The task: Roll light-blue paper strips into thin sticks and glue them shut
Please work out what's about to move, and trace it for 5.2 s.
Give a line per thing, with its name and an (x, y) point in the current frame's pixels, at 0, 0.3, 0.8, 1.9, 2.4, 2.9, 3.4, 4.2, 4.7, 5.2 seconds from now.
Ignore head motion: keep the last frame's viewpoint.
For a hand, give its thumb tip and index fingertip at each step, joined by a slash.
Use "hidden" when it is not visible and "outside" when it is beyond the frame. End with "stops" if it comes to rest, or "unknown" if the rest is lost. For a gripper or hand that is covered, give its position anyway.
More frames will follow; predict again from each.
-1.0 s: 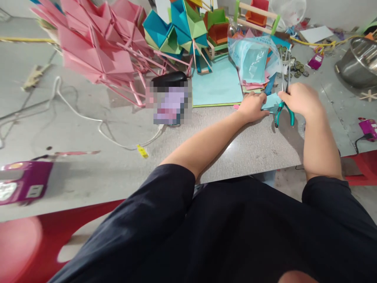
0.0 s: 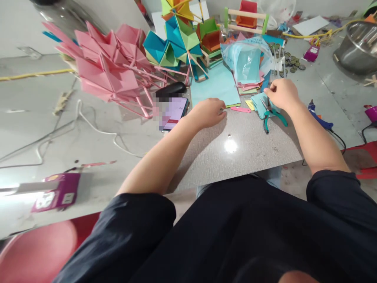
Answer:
left hand: (223, 113)/(225, 111) (218, 109)/(218, 102) (216, 105)/(217, 104) (213, 109)/(216, 101) (214, 109)/(216, 100) (210, 101)/(213, 104) (218, 113)/(219, 110) (219, 112)/(221, 106) (219, 110)/(221, 109) (216, 109)/(221, 109)
right hand: (264, 91)/(268, 96) (260, 89)/(263, 96) (232, 104)/(230, 102) (224, 111)/(224, 114) (225, 111)/(225, 107) (227, 109)/(223, 98) (226, 105)/(229, 105) (234, 100)/(236, 94) (232, 101)/(231, 84) (229, 104)/(230, 86)

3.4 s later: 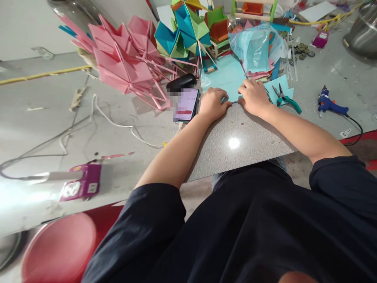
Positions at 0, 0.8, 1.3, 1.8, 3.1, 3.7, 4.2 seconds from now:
large light-blue paper sheet: (224, 79) (224, 80) (225, 77) (224, 78) (233, 103) (239, 166) (238, 154)
left hand: (228, 104)/(228, 101) (229, 103)/(230, 96) (228, 101)/(231, 100) (226, 100)/(230, 100) (227, 123)/(222, 128) (196, 186)/(198, 188) (196, 172)/(200, 175)
right hand: (236, 95)/(238, 95) (243, 89)/(244, 84) (242, 91)/(240, 73) (239, 94)/(239, 75) unknown

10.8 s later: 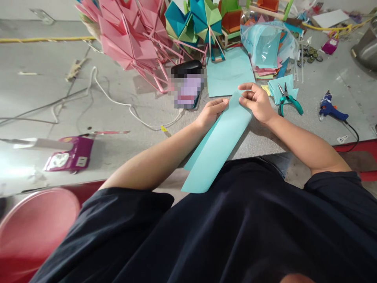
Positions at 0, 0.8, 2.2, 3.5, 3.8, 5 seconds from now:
large light-blue paper sheet: (219, 143) (221, 147) (223, 148) (229, 139) (229, 139) (237, 122)
left hand: (232, 100)/(231, 106) (233, 103)/(226, 107) (237, 104)/(229, 110) (243, 124)/(240, 122) (240, 123)/(238, 124) (234, 101)/(231, 111)
right hand: (234, 100)/(238, 90) (233, 102)/(236, 92) (232, 96)/(241, 105) (239, 92)/(243, 99) (240, 91)/(246, 90) (231, 103)/(234, 104)

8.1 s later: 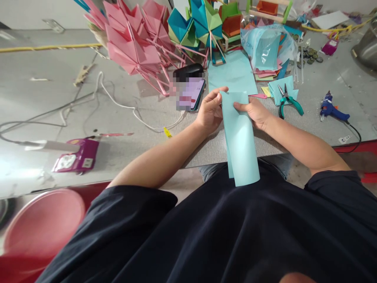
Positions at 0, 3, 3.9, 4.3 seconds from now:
right hand: (225, 103)/(231, 103) (232, 100)/(238, 99) (245, 86)/(248, 97) (243, 86)/(253, 101)

